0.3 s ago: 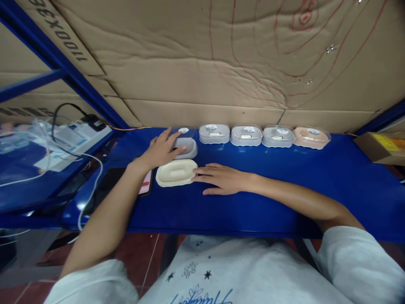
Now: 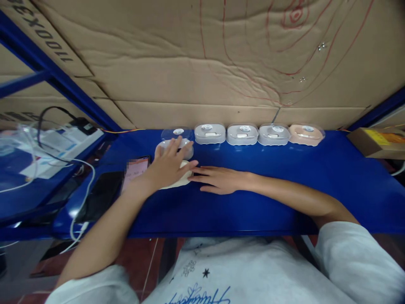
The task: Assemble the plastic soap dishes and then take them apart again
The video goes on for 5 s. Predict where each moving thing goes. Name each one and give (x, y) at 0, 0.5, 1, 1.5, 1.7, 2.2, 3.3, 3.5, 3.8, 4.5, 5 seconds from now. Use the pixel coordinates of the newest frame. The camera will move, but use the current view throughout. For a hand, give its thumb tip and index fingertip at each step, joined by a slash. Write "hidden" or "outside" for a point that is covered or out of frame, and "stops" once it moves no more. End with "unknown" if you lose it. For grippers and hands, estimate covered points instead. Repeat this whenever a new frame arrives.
clear plastic lid: (209, 130) (209, 134) (207, 147) (209, 142) (216, 136) (206, 139) (200, 137) stops
grey slotted soap dish shell: (210, 136) (210, 140) (208, 154) (209, 160) (210, 161) (219, 187) (215, 187) (216, 187) (216, 181) (212, 164) (213, 168)
cream oval soap dish base: (177, 177) (164, 175) stops
cream oval soap dish base: hidden hidden hidden (210, 160) (210, 160) (219, 187) (215, 186) (216, 186) (215, 180) (210, 164) (211, 167)
left hand: (194, 160)/(191, 142) (202, 168)/(200, 150) (205, 168)/(204, 145) (207, 167)/(200, 138) (206, 171)/(209, 154) (212, 203)/(216, 201) (190, 155)/(189, 139) (209, 197)/(218, 164) (209, 199)/(219, 169) (210, 168)/(205, 157) (211, 182)/(211, 156)
right hand: (201, 186)/(190, 181) (215, 148)/(213, 138) (208, 165)/(208, 149) (217, 155)/(215, 143) (220, 145)/(218, 134) (220, 150)/(210, 145) (211, 158)/(212, 160) (211, 162)/(218, 168) (213, 155)/(217, 163) (213, 166)/(206, 159) (212, 169)/(212, 165)

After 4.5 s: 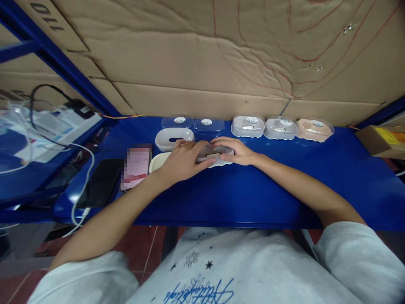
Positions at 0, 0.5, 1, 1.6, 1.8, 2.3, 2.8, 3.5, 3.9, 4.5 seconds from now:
clear plastic lid: (248, 122) (248, 122) (248, 122) (248, 122) (248, 122) (248, 122) (247, 122) (244, 117) (244, 121) (233, 142)
grey slotted soap dish shell: (216, 155) (216, 160) (214, 145) (223, 124) (217, 135) (211, 142) stops
grey slotted soap dish shell: (247, 129) (247, 129) (247, 129) (247, 129) (247, 129) (247, 129) (245, 129) (244, 129) (244, 129) (230, 152)
cream oval soap dish base: (214, 156) (214, 159) (215, 159) (217, 159) (228, 193) (221, 178) (218, 171) (215, 166) (210, 160) (210, 160)
left hand: (214, 159)/(209, 148) (214, 173)/(215, 147) (215, 158)/(201, 122) (218, 175)/(211, 129) (216, 206)/(231, 185) (212, 189)/(216, 173) (215, 182)/(223, 164) (220, 169)/(219, 140) (218, 166)/(222, 146) (225, 175)/(211, 127)
right hand: (218, 157)/(209, 150) (216, 160)/(216, 156) (224, 147)/(217, 140) (241, 126)/(232, 123) (221, 143)/(220, 133) (216, 149)/(210, 140) (237, 130)/(237, 116) (242, 135)/(240, 114) (240, 137)/(238, 115) (239, 167)/(224, 137)

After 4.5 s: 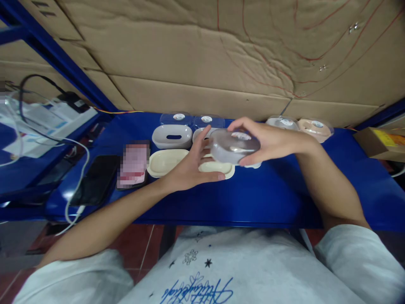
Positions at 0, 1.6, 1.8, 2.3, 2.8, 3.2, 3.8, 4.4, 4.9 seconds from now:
clear plastic lid: (235, 140) (242, 124) stops
grey slotted soap dish shell: (233, 150) hidden (254, 142) (247, 142) stops
cream oval soap dish base: hidden (223, 171) (226, 190) (227, 192) (252, 171) (261, 167) (256, 167) (268, 169) (268, 169)
left hand: (225, 174)/(213, 125) (222, 193)/(228, 143) (221, 215)/(239, 164) (221, 214)/(238, 168) (228, 197)/(239, 167) (222, 190)/(235, 175) (222, 190)/(233, 177) (222, 190)/(233, 178) (225, 192)/(238, 170)

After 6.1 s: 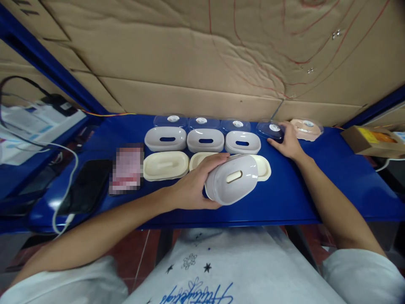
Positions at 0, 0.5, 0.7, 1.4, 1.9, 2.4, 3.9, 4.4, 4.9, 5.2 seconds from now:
grey slotted soap dish shell: (232, 180) (232, 179) (233, 178) (232, 179) (233, 179) (284, 136) (277, 143) stops
cream oval soap dish base: (234, 177) (235, 176) (235, 174) (234, 177) (235, 179) (231, 181) (281, 161) (290, 167) stops
left hand: (224, 204)/(229, 157) (223, 203)/(230, 157) (225, 202)/(228, 154) (225, 205)/(231, 156) (226, 207)/(228, 151) (225, 205)/(233, 156) (227, 201)/(240, 171) (223, 193)/(237, 178) (222, 193)/(236, 180) (221, 192)/(235, 182)
right hand: (268, 140)/(277, 123) (271, 136)/(270, 122) (264, 140)/(259, 126) (274, 137)/(269, 123) (239, 206)/(231, 168) (279, 146)/(280, 128) (280, 182)/(270, 156) (291, 181)/(283, 164) (286, 169)/(279, 152) (286, 167)/(283, 144)

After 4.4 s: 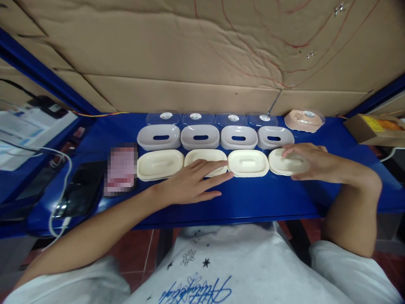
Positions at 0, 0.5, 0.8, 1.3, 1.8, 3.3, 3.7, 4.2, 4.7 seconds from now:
clear plastic lid: (306, 117) (306, 117) (306, 117) (301, 118) (303, 124) (290, 134) (304, 126) (299, 123) (293, 121)
peach slotted soap dish shell: (304, 123) (304, 123) (304, 123) (299, 124) (300, 129) (232, 198) stops
left hand: (219, 191)/(233, 175) (218, 191)/(232, 177) (217, 189)/(231, 179) (217, 189)/(231, 180) (218, 190)/(229, 183) (218, 223)/(235, 169) (218, 217)/(238, 173) (217, 219)/(239, 173) (218, 224)/(235, 166)
right hand: (290, 175)/(281, 158) (285, 163)/(277, 145) (285, 161)/(282, 137) (302, 129)/(303, 113) (295, 137)/(312, 117) (278, 150)/(287, 117) (300, 137)/(312, 121) (304, 133)/(309, 121) (308, 125)/(307, 117)

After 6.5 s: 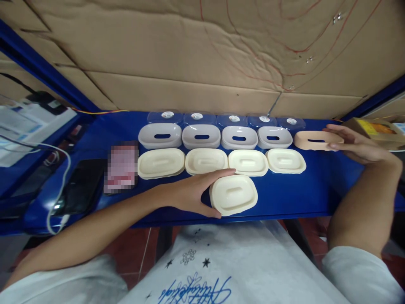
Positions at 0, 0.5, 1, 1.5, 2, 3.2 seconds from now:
peach slotted soap dish shell: (318, 140) (306, 139) stops
cream oval soap dish base: (234, 195) (234, 195) (234, 190) (257, 171) (332, 155) hidden
left hand: (219, 222)/(234, 171) (220, 219)/(236, 174) (221, 216)/(235, 167) (224, 208)/(235, 168) (222, 194)/(233, 179) (222, 194)/(229, 192)
right hand: (326, 146)/(326, 127) (314, 141)/(320, 121) (242, 215)/(225, 180) (258, 195)/(249, 161) (329, 169)/(334, 148) unknown

